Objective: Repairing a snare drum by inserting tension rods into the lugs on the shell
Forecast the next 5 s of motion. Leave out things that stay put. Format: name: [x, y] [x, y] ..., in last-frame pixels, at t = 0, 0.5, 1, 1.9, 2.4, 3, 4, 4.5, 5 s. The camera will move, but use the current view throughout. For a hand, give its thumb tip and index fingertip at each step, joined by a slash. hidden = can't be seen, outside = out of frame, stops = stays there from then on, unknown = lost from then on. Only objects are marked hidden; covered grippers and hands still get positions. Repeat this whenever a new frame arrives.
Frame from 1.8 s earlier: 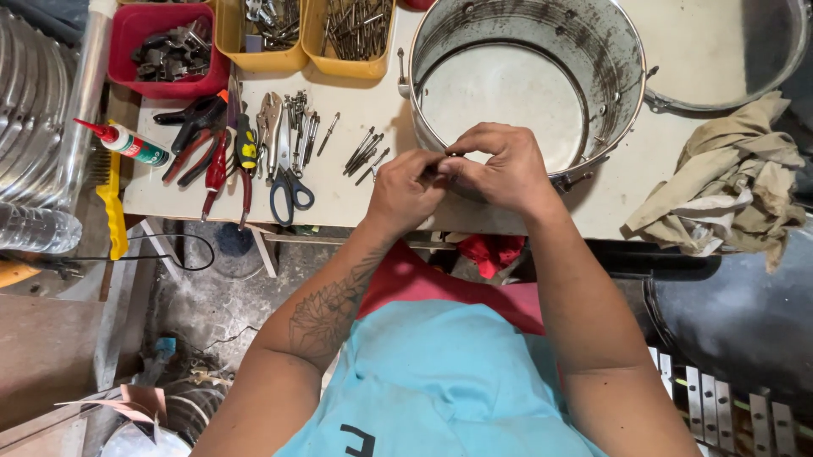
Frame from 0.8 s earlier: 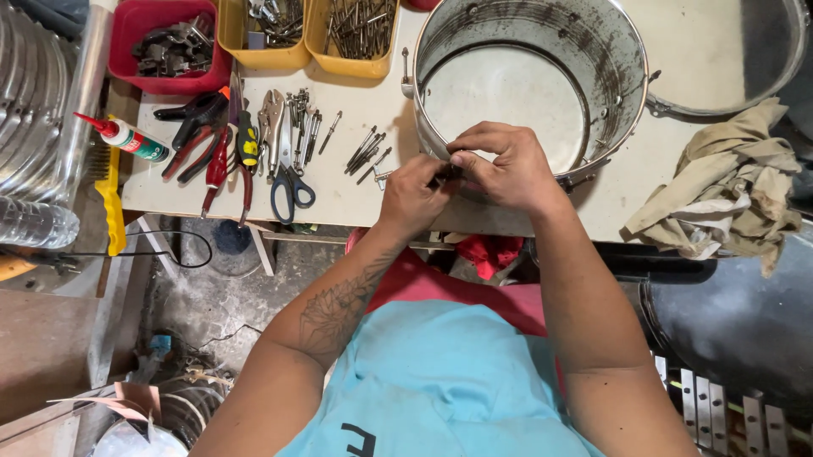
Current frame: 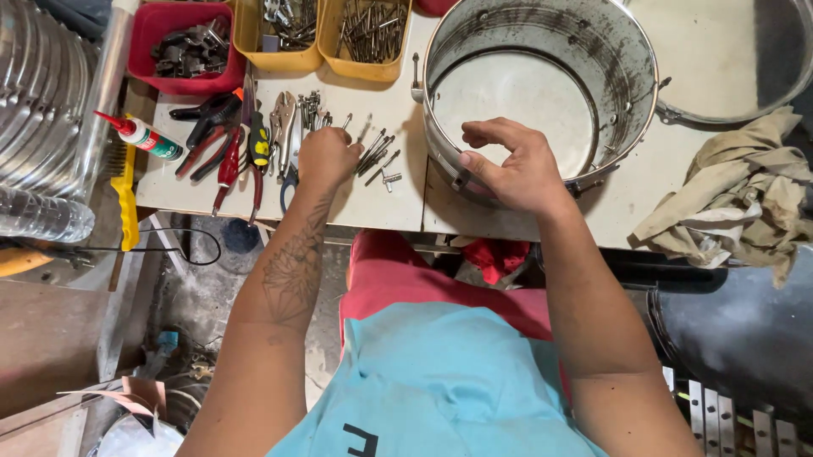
steel tension rod: [363, 129] [378, 141] [378, 141] [378, 141] [378, 141] [378, 141] hidden hidden hidden
steel tension rod: [346, 123] [356, 114] [472, 147] [497, 143] [492, 153] [485, 162] [364, 127] [371, 145] [371, 145]
steel tension rod: hidden hidden hidden hidden hidden hidden hidden [335, 117] [351, 122]
left hand: [358, 150]/[354, 149] [356, 138]/[353, 138] [453, 175]/[457, 169] [458, 178]/[452, 180] [463, 180]/[455, 179] [456, 185]/[455, 169] [356, 150]/[352, 147] [322, 147]/[318, 148] [337, 155]/[332, 156]
right hand: [460, 156]/[462, 129] [466, 149]/[466, 128] [461, 160]/[456, 141] [453, 169]/[457, 151] [460, 167]/[453, 155] [453, 168]/[453, 157] [463, 156]/[467, 125] stops

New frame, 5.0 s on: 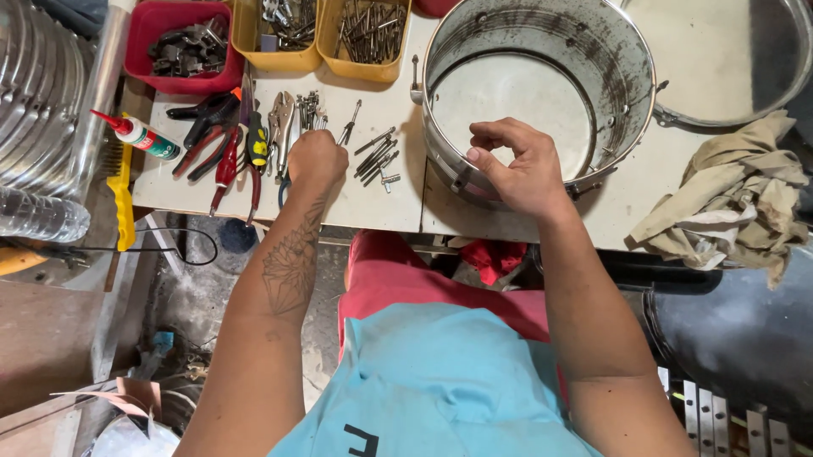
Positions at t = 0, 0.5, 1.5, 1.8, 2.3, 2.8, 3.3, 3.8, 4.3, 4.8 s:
steel tension rod: [351, 123] [359, 116] [470, 150] [463, 160] [465, 163] [459, 171] [468, 168] [357, 133] [362, 150] [362, 150]
left hand: [336, 155]/[332, 157] [355, 135]/[348, 135] [456, 172]/[459, 151] [452, 180]/[456, 165] [450, 181]/[453, 167] [456, 178]/[459, 173] [468, 173]/[463, 171] [352, 149]/[349, 146] [321, 147]/[317, 148] [430, 170]/[430, 157]
right hand: [470, 150]/[469, 130] [468, 152]/[469, 131] [465, 154]/[465, 135] [460, 162]/[457, 146] [459, 165]/[458, 153] [455, 166]/[463, 139] [468, 149]/[478, 118] [470, 149]/[477, 120] [468, 150]/[474, 123] [465, 155]/[464, 133]

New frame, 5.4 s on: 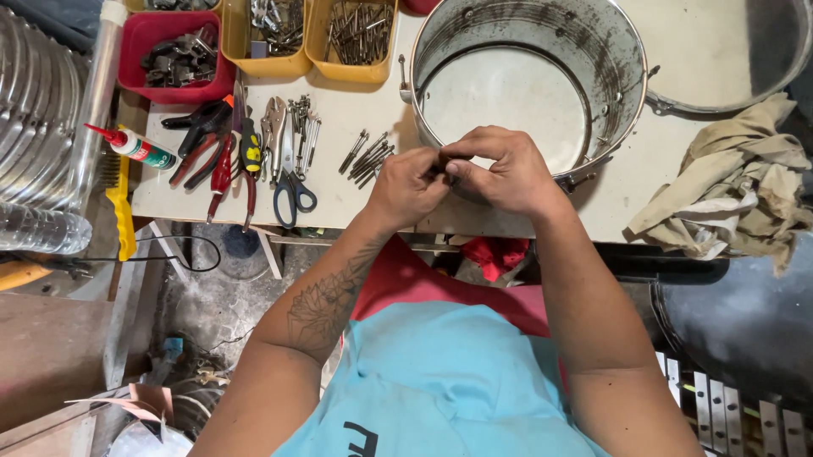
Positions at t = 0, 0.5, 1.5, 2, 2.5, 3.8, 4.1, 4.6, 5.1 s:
steel tension rod: [442, 159] [444, 165] [446, 162] [444, 169] [416, 141] hidden hidden hidden hidden
steel tension rod: [314, 142] [314, 142] [314, 142] [314, 142] [314, 142] [366, 120] [441, 156] [443, 163] [445, 165]
left hand: [443, 177]/[440, 176] [452, 174]/[446, 171] [451, 165]/[443, 177] [457, 168]/[445, 177] [440, 151]/[429, 146] [367, 142]/[363, 133] [445, 169]/[443, 154] [446, 178]/[443, 176] [451, 174]/[441, 177]
right hand: [446, 165]/[441, 149] [444, 169]/[451, 154] [440, 167]/[450, 152] [445, 166]/[443, 158] [459, 148]/[450, 114] [462, 145]/[458, 129] [450, 159]/[447, 138] [447, 165]/[443, 150] [445, 165]/[444, 148]

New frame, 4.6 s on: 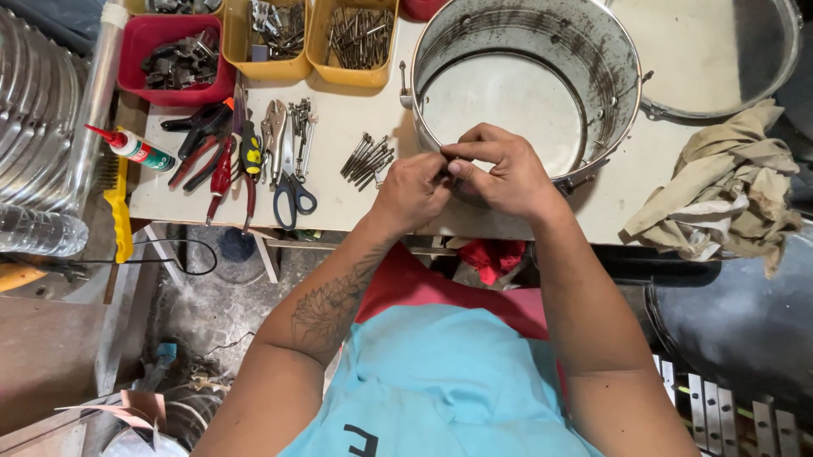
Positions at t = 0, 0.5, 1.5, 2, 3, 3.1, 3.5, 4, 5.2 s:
metal snare drum shell: [526, 90] [526, 90] [526, 90] [524, 94] [524, 75] [526, 72] [534, 78] [529, 83] [523, 91]
steel tension rod: [447, 165] [449, 167] [450, 172] [381, 117] [348, 146] [347, 143] [345, 145] [347, 150] [367, 118]
left hand: [447, 181]/[444, 179] [452, 177]/[442, 180] [449, 186]/[455, 169] [387, 135]/[383, 128] [344, 153]/[339, 148] [351, 155]/[347, 150] [350, 177]/[345, 169] [347, 171]/[343, 164] [377, 138]/[367, 130]
right hand: [449, 168]/[446, 154] [447, 168]/[446, 151] [451, 166]/[453, 156] [439, 165]/[453, 147] [468, 159]/[482, 117] [429, 166]/[453, 111] [576, 158]/[572, 128] [444, 179]/[453, 134] [502, 144]/[496, 125]

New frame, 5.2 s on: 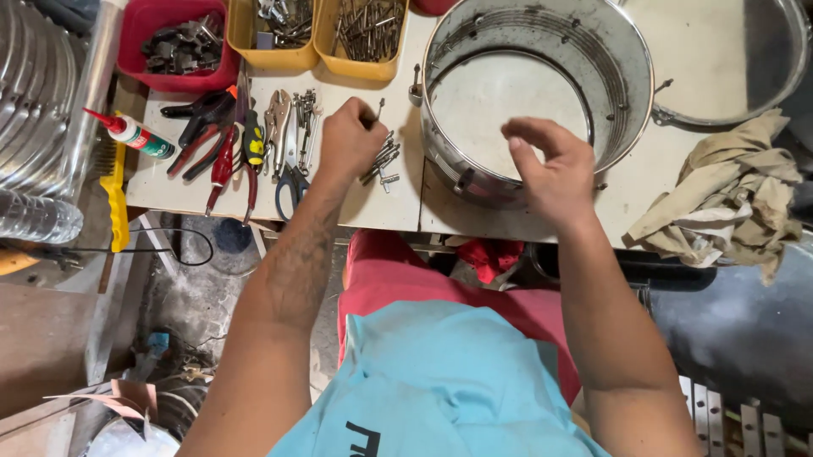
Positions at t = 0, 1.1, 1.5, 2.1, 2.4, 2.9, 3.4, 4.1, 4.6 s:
steel tension rod: [379, 113] [460, 163] [462, 171] [459, 174] [464, 169] [396, 116] [377, 119] [459, 156] [399, 131]
left hand: [384, 133]/[374, 125] [451, 180]/[460, 166] [457, 183]/[461, 172] [456, 188]/[464, 177] [458, 187]/[466, 176] [409, 135]/[408, 127] [379, 146]/[371, 124] [456, 171]/[444, 130] [406, 147]/[393, 121]
right hand: [513, 146]/[509, 126] [463, 164]/[462, 151] [462, 166]/[478, 159] [460, 172]/[481, 162] [462, 172]/[474, 161] [481, 143]/[489, 147] [486, 140]/[492, 145] stops

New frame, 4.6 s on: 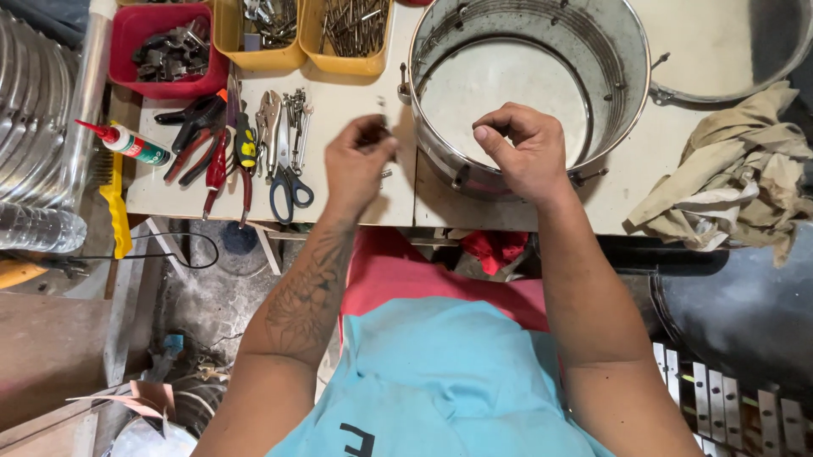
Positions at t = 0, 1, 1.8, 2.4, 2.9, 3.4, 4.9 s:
steel tension rod: [385, 127] [348, 135] [350, 138] [350, 138] [350, 138] hidden hidden
steel tension rod: hidden hidden hidden hidden [367, 142] [360, 143] [450, 170]
left hand: [394, 143]/[380, 117] [338, 152]/[340, 143] [361, 179]/[361, 172] [359, 172]/[358, 165] [362, 168]/[362, 159] [371, 159]/[364, 139] [451, 184]/[450, 166]
right hand: [476, 127]/[477, 131] [476, 129]/[475, 131] [477, 130]/[476, 133] [477, 129]/[476, 133] [477, 129]/[477, 133] [477, 129]/[475, 132] [459, 171]/[454, 158]

